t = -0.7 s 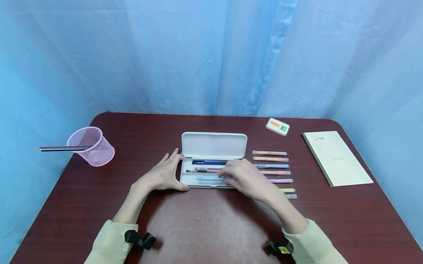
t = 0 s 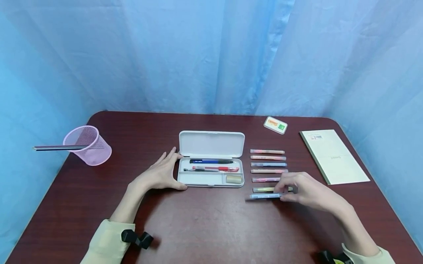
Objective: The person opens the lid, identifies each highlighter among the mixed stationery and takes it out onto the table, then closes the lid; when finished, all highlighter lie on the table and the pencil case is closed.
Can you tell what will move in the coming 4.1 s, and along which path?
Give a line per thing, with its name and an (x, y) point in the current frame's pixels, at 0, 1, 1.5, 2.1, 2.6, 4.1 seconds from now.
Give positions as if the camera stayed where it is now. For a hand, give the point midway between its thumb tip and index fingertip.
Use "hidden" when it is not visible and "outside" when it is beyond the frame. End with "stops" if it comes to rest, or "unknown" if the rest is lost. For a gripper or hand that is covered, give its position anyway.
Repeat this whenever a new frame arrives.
light blue highlighter: (266, 196) (270, 204) stops
right hand: (279, 196) (283, 202) (283, 203) (284, 203) (285, 202) (248, 126)

